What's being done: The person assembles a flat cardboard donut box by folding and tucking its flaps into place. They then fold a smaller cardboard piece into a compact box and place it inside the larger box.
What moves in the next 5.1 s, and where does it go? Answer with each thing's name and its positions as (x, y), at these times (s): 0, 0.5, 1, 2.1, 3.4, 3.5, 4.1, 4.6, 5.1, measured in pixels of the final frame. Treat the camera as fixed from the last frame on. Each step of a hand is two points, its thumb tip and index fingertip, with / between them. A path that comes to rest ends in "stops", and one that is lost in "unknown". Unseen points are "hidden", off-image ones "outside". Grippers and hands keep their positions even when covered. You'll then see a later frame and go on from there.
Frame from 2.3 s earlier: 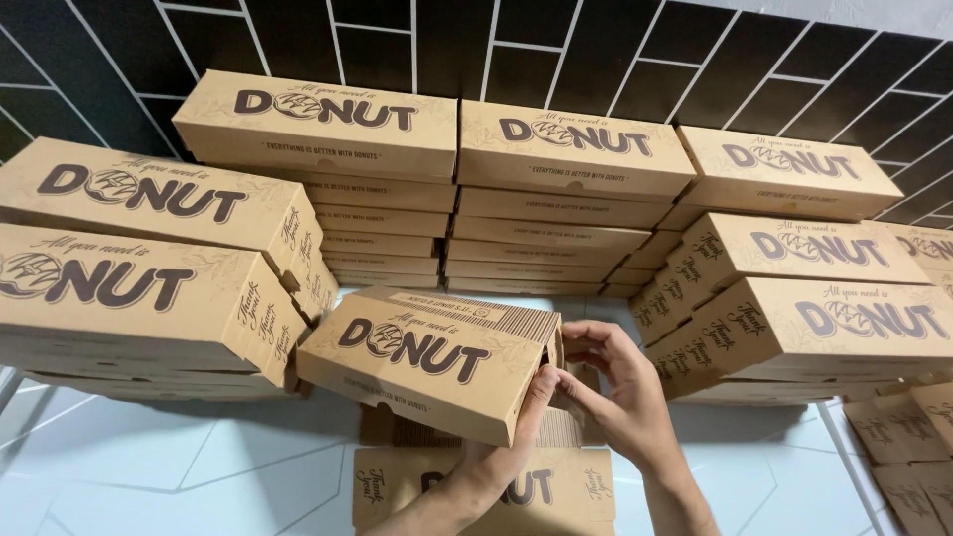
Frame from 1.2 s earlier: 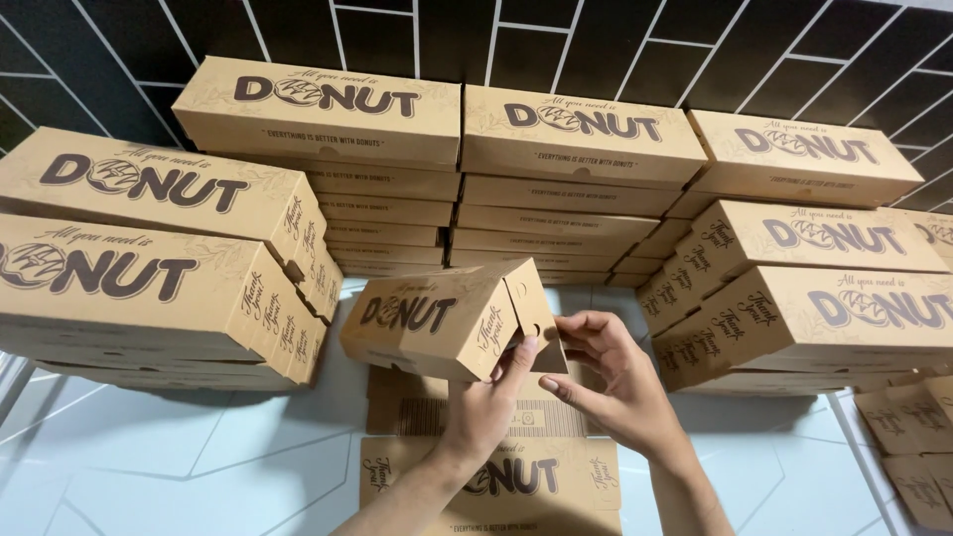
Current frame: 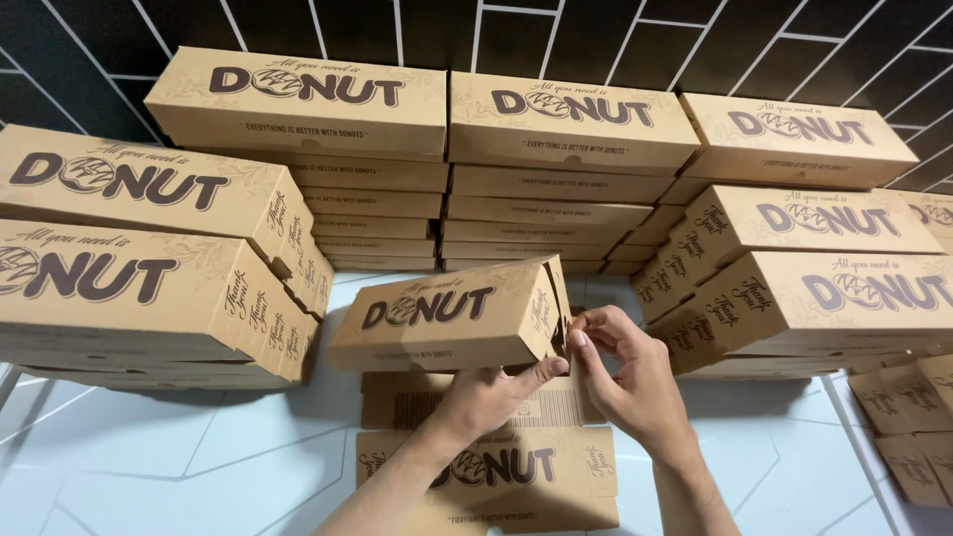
brown cardboard donut box: (451, 317) (457, 314) (452, 317) (449, 327) (445, 323) (444, 324) (474, 334) (560, 284) (512, 319)
left hand: (562, 373)/(548, 333) (553, 363)/(551, 324) (553, 347)/(534, 304) (549, 353)/(524, 317) (534, 346)/(519, 305) (537, 346)/(515, 294) (553, 345)/(566, 343) (374, 339)/(362, 279) (426, 275)/(427, 258)
right hand: (576, 335)/(571, 342) (571, 341)/(565, 340) (563, 348)/(555, 341) (559, 349)/(560, 338) (550, 357)/(554, 337) (548, 358)/(548, 336) (585, 338)/(596, 255) (687, 280)/(681, 254) (593, 327)/(626, 327)

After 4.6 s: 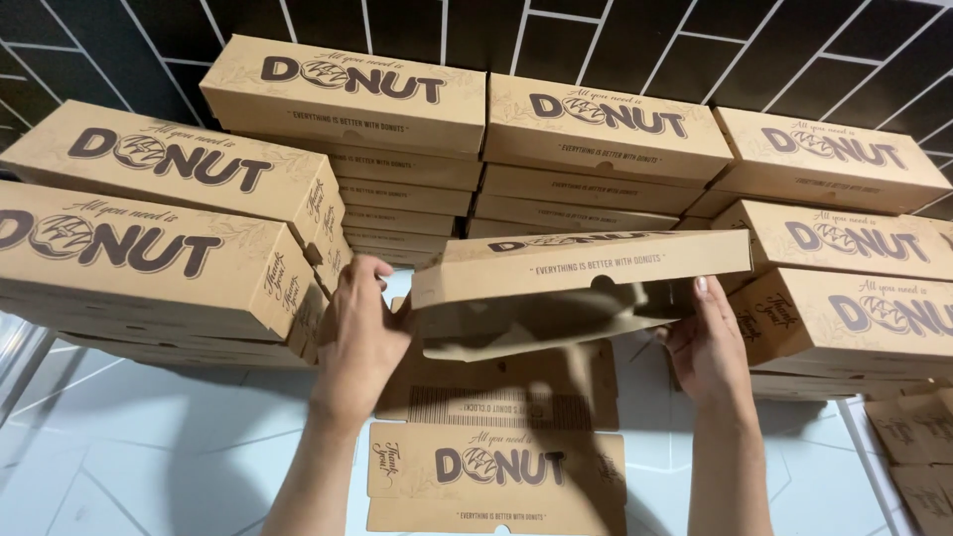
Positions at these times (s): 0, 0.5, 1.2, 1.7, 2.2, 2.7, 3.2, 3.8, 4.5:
brown cardboard donut box: (573, 290) (527, 320) (546, 317) (537, 316) (543, 333) (557, 344) (554, 350) (552, 355) (548, 362)
left hand: (392, 330)/(385, 271) (447, 272)/(448, 255) (502, 307)/(526, 279) (503, 321)/(518, 284) (524, 324)/(522, 295) (536, 328)/(531, 306) (524, 326)/(527, 304) (538, 341)/(537, 311) (538, 345)/(532, 323)
right hand: (701, 295)/(695, 269) (606, 334)/(638, 336) (545, 345)/(530, 372) (563, 337)/(556, 345) (551, 322)/(558, 337) (541, 328)/(539, 328) (543, 328)/(527, 325) (548, 328)/(542, 342) (548, 330)/(545, 351)

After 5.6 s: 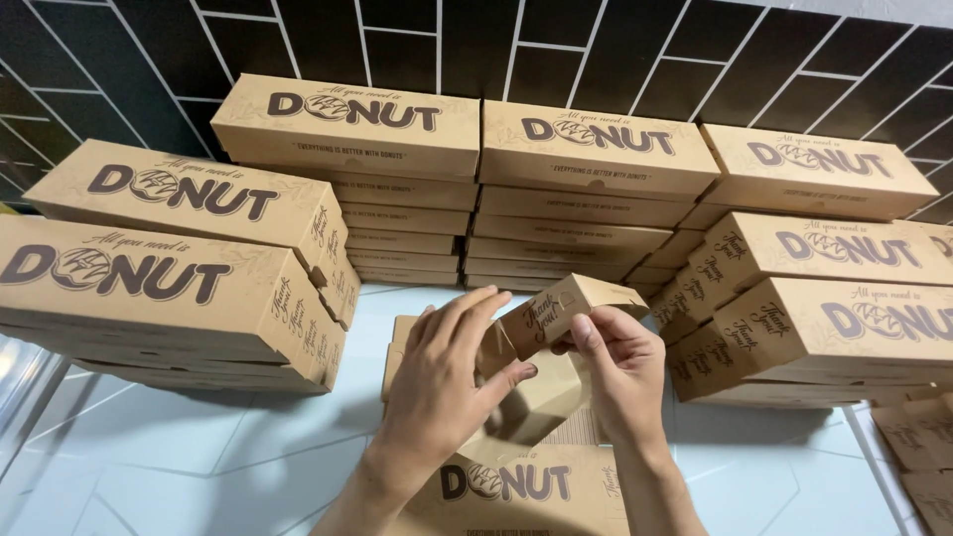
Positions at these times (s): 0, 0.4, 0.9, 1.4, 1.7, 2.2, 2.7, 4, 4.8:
brown cardboard donut box: (548, 354) (552, 343) (554, 347) (554, 329) (561, 327) (583, 332) (589, 325) (533, 323) (541, 328)
left hand: (530, 373)/(499, 292) (508, 365)/(505, 338) (527, 367)/(505, 301) (517, 370)/(514, 302) (521, 374)/(524, 305) (516, 330)/(511, 317) (521, 339)/(517, 322) (498, 327)/(480, 332) (501, 336)/(496, 351)
right hand: (577, 320)/(558, 328) (613, 307)/(603, 316) (597, 315)/(588, 305) (548, 342)/(569, 283) (539, 334)/(535, 327) (544, 334)/(562, 312) (546, 350)/(547, 329) (501, 379)/(492, 340) (523, 354)/(518, 336)

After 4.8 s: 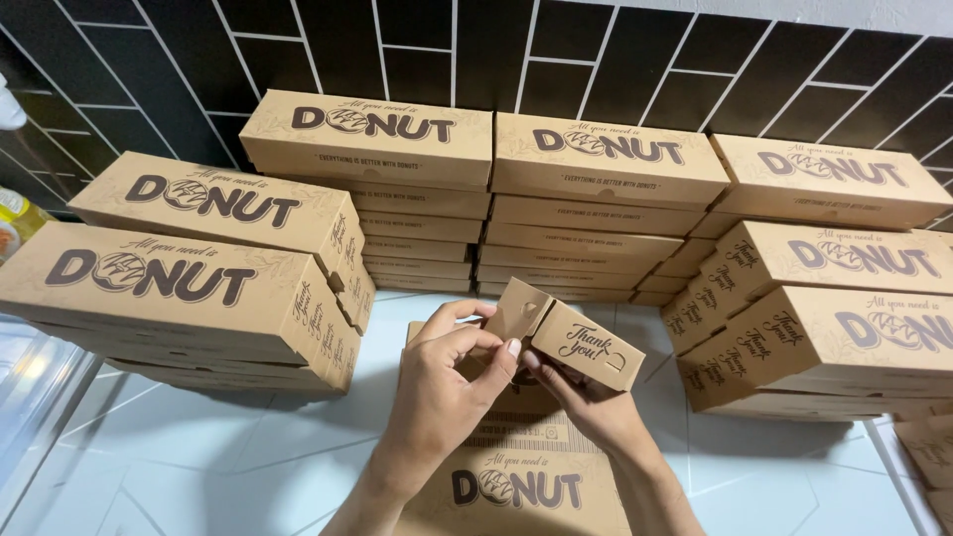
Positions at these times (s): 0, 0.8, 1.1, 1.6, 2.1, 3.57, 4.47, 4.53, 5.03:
brown cardboard donut box: (551, 339) (559, 339) (562, 340) (561, 337) (565, 341) (570, 350) (578, 357) (577, 358) (537, 344)
left hand: (511, 347)/(506, 362) (517, 362)/(513, 358) (520, 366)/(518, 360) (519, 362)/(514, 354) (511, 369)/(512, 356) (528, 371)/(520, 357) (528, 382)/(527, 364) (527, 382)/(525, 360) (495, 369)/(493, 285)
right hand: (533, 366)/(528, 347) (542, 361)/(536, 338) (543, 362)/(537, 340) (537, 360)/(535, 347) (535, 362)/(530, 343) (537, 362)/(536, 353) (544, 366)/(547, 380) (542, 367)/(546, 378) (537, 419)/(509, 385)

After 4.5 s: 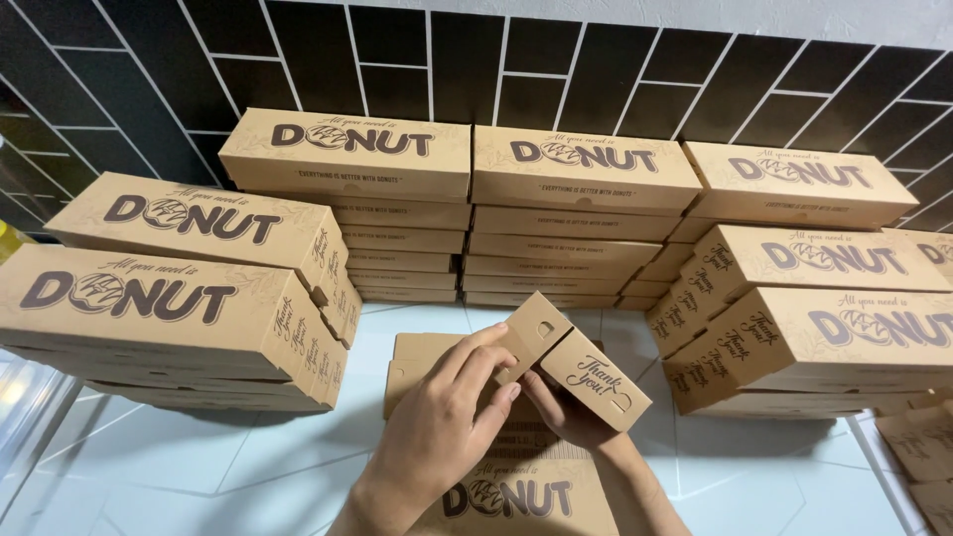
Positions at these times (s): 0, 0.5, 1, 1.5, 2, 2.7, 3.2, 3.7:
brown cardboard donut box: (560, 363) (519, 350) (504, 331) (527, 337) (527, 341) (524, 345) (518, 349) (515, 352)
left hand: (510, 388)/(508, 367) (478, 377)/(474, 294) (417, 357)/(424, 283) (423, 342)/(429, 333) (425, 331)/(433, 302) (421, 348)/(438, 308) (416, 359)/(433, 312) (431, 353)/(437, 322)
right hand: (528, 374)/(532, 384) (519, 425)/(493, 392) (574, 361)/(592, 312) (614, 340)/(614, 313) (619, 341)/(615, 301) (619, 358)/(608, 318) (604, 380)/(605, 332) (593, 385)/(590, 347)

